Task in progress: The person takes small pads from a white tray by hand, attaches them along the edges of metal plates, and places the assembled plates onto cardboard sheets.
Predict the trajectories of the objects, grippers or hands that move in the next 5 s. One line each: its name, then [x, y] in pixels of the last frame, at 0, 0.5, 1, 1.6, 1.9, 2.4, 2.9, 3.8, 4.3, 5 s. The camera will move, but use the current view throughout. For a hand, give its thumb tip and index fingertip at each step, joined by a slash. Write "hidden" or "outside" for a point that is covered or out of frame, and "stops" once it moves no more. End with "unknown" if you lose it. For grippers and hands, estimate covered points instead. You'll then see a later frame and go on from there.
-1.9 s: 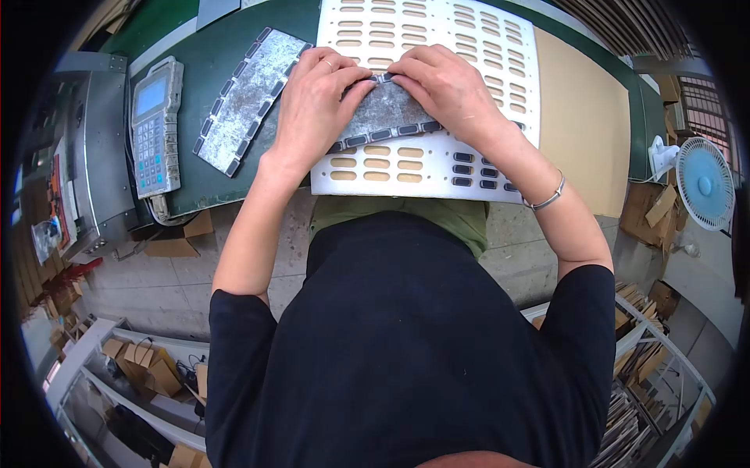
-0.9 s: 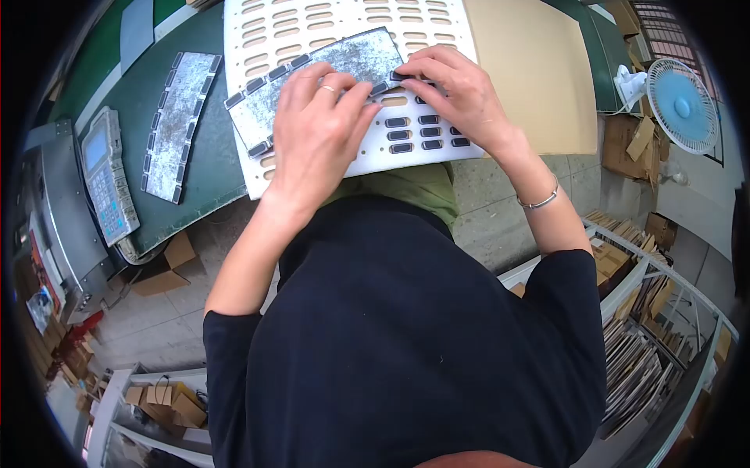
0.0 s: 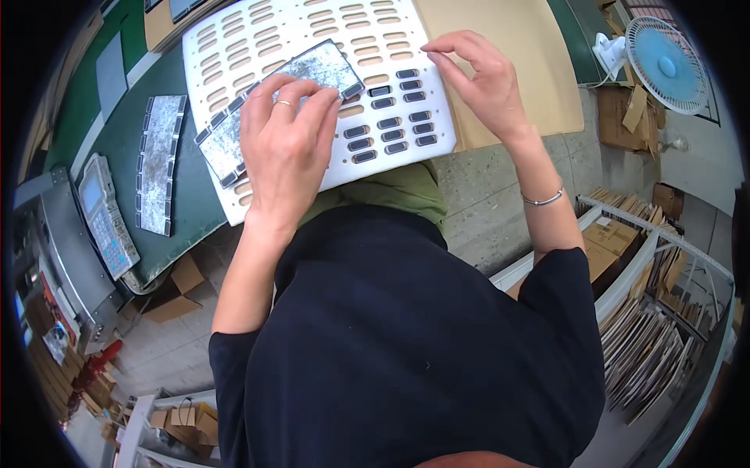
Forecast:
small black pad: [379, 91] hidden hidden [282, 64] [278, 65] [276, 67] stops
small black pad: [407, 74] [407, 76] [410, 79] [397, 48] [338, 44] [290, 58] [293, 62] [300, 58] stops
small black pad: [410, 84] [410, 84] [410, 84] [410, 84] hidden hidden hidden hidden [408, 86] [423, 51]
left hand: [334, 106]/[328, 95] [370, 95]/[374, 91] [380, 100]/[378, 102] [272, 54]/[271, 53] [268, 65]/[259, 58] [272, 75]/[266, 67] [270, 78]/[264, 71] [266, 79]/[257, 62] [307, 151]/[311, 139] [255, 113]/[254, 102]
right hand: [431, 58]/[426, 48] [428, 80]/[424, 76] [426, 79]/[423, 73] [405, 47]/[409, 45] [342, 41]/[346, 41] [302, 62]/[301, 55] [305, 58]/[297, 53] [308, 50]/[292, 34] [424, 86]/[424, 78] [431, 50]/[433, 49]

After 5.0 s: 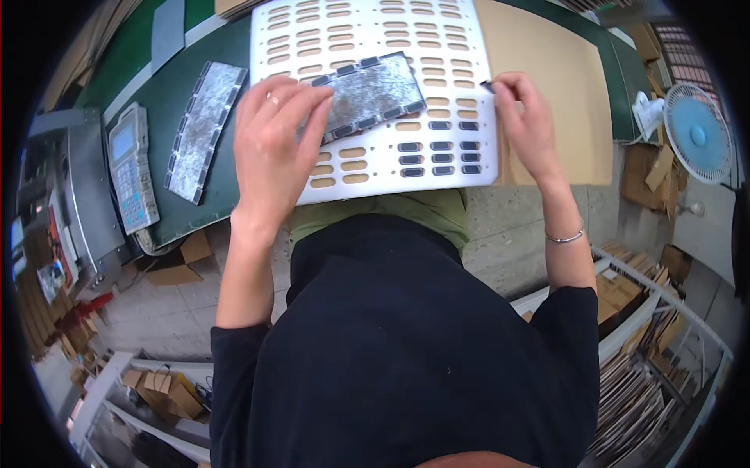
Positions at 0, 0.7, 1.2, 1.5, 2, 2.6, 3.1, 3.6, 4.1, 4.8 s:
mottled metal plate: [346, 101] [346, 101] [346, 101] [346, 101] [346, 101] [330, 111] [328, 98] [348, 29] [358, 32] [359, 33]
small black pad: [487, 85] [390, 55] [388, 56] [387, 56] [388, 57] [388, 57] hidden hidden hidden hidden
left hand: [324, 105]/[326, 95] [365, 68]/[359, 60] [364, 67]/[357, 61] [364, 69]/[356, 55] [243, 175]/[244, 165] [249, 158]/[255, 157] [233, 143]/[248, 137] [263, 62]/[275, 65] [274, 55]/[275, 57] [170, 45]/[147, 56]
right hand: [494, 86]/[495, 85] [399, 60]/[398, 50] [403, 62]/[393, 49] [402, 62]/[392, 50] [435, 81]/[431, 73] [427, 88]/[420, 84] [455, 89]/[445, 77] [533, 131]/[527, 118] [430, 109]/[423, 98] [477, 126]/[473, 113]

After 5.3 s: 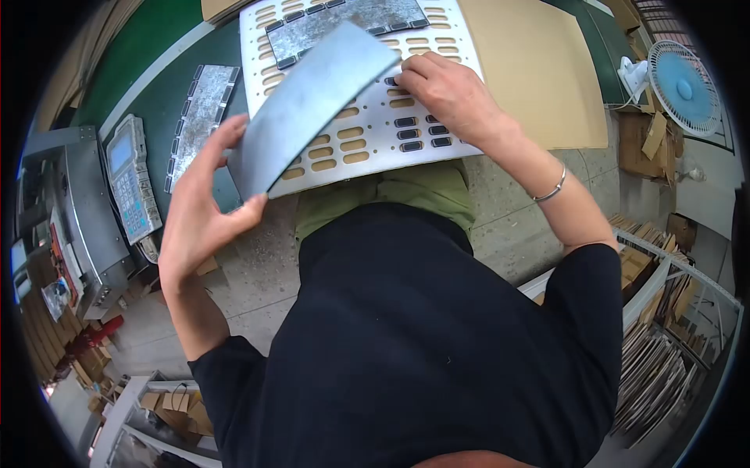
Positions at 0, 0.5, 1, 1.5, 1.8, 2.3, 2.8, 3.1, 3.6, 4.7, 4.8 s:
smooth silver metal plate: [311, 108] [312, 145] [309, 130] [311, 128] [319, 127] stops
small black pad: [393, 81] [313, 111] [242, 149] [235, 154] [236, 153] [235, 146] hidden hidden hidden hidden hidden
small black pad: hidden hidden hidden hidden hidden [459, 98] [459, 98] hidden hidden [346, 95] [296, 101]
left hand: [257, 200]/[242, 116] [257, 207]/[249, 137] [279, 191]/[200, 157] [276, 190]/[201, 157] [276, 189]/[212, 153] [235, 155]/[227, 133] [311, 141]/[316, 120] [440, 127]/[442, 121] [454, 112]/[443, 104] [250, 128]/[245, 123] [249, 129]/[243, 124]
right hand: [417, 87]/[412, 82] [399, 75]/[405, 68] [266, 148]/[254, 145] [248, 152]/[245, 147] [249, 147]/[242, 145] [244, 150]/[239, 139] [468, 90]/[470, 84] [488, 112]/[474, 100] [470, 105]/[463, 94] [365, 91]/[363, 86] [319, 100]/[313, 96]

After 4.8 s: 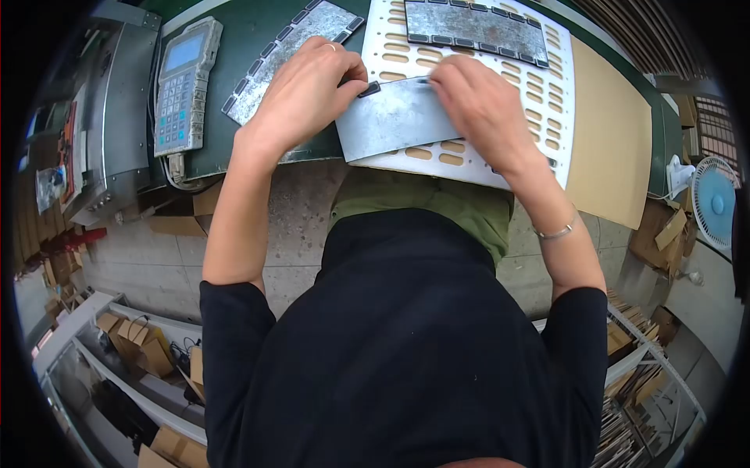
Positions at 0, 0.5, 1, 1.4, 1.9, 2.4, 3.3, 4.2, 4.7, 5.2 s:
small black pad: [424, 81] [393, 86] stops
small black pad: hidden hidden hidden hidden [527, 154] [529, 154] [439, 79] stops
left hand: [361, 84]/[354, 76] [362, 93]/[358, 81] [362, 91]/[355, 83] [385, 100]/[389, 85] [492, 155]/[496, 153] [496, 139]/[502, 131] [417, 85]/[411, 73] [430, 84]/[430, 70] [490, 167]/[495, 162] [487, 165]/[492, 162]
right hand: [447, 91]/[445, 85] [402, 90]/[398, 77] [398, 88]/[395, 77] [524, 104]/[527, 89] [542, 170]/[542, 165] [539, 157]/[544, 156] [453, 88]/[451, 77] [518, 90]/[518, 69] [551, 173]/[553, 168] [540, 179]/[539, 175]

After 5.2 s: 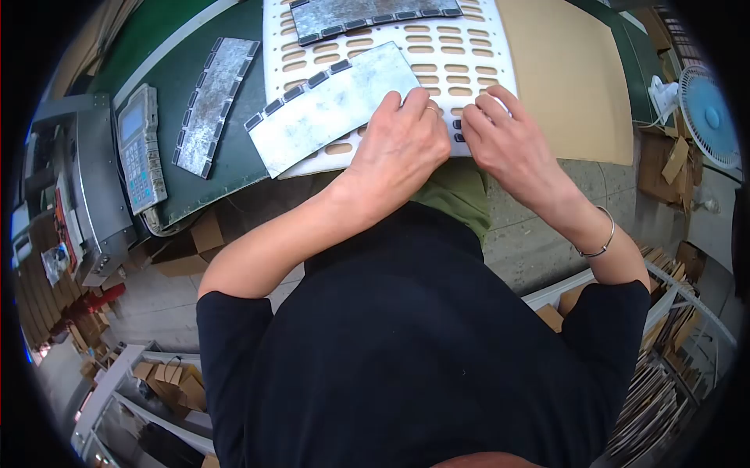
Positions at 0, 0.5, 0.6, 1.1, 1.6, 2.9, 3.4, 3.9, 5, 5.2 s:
smooth silver metal plate: [332, 106] [332, 106] [332, 106] [332, 106] [332, 106] [332, 106] [332, 106] [332, 106] [271, 74] [288, 95]
small black pad: hidden hidden hidden hidden hidden [361, 53] [337, 66] [288, 139] stops
small black pad: hidden [455, 126] [455, 125] [454, 124] [454, 122] [381, 47] [359, 57] [267, 143] stops
left hand: [412, 138]/[415, 133] [415, 142]/[417, 132] [414, 140]/[416, 130] [418, 136]/[415, 132] [418, 133]/[417, 127] [358, 60]/[356, 24] [339, 70]/[331, 56] [335, 69]/[324, 50] [157, 67]/[184, 53] outside/[295, 5]
right hand: [482, 134]/[479, 130] [474, 132]/[469, 122] [473, 132]/[468, 121] [469, 122]/[469, 117] [467, 120]/[469, 116] [391, 49]/[374, 33] [396, 59]/[368, 45] [413, 62]/[381, 36] [546, 128]/[540, 110] [523, 149]/[523, 138]

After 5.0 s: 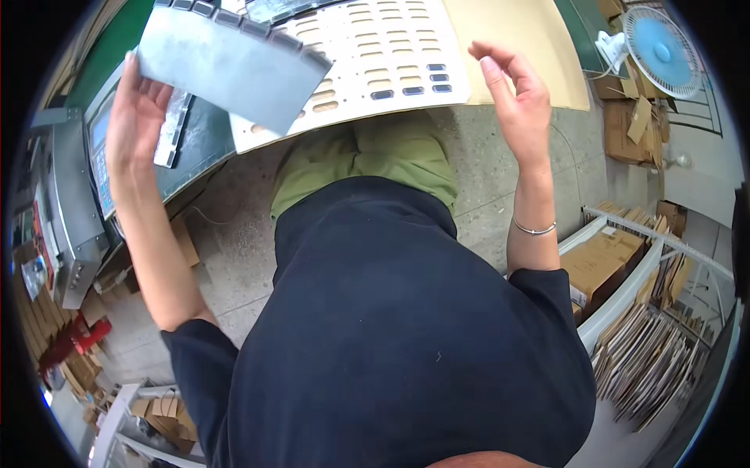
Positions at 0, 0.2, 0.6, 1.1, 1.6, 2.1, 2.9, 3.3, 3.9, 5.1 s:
smooth silver metal plate: [229, 64] [244, 78] [300, 75] [292, 78] stops
small black pad: [382, 95] [382, 95] [382, 95] [332, 79] [277, 68] [224, 62] [221, 73] [222, 72] [226, 70] hidden
small black pad: [412, 90] [412, 90] [411, 91] [407, 91] [355, 78] [294, 69] [233, 66] [233, 66] [243, 57] hidden
left hand: [129, 59]/[152, 49] outside [377, 36]/[355, 40] [366, 106]/[376, 95] [382, 112]/[378, 112] [218, 79]/[216, 70] [216, 78]/[214, 70] [216, 77]/[215, 70] [211, 79]/[211, 64] [430, 90]/[428, 81]
right hand: [484, 60]/[476, 47] [469, 89]/[467, 79] [425, 96]/[427, 90] [425, 95]/[425, 93] [425, 93]/[422, 90] [312, 69]/[316, 65] [244, 67]/[247, 62] [246, 66]/[245, 59] [261, 56]/[259, 49] [460, 105]/[458, 95]

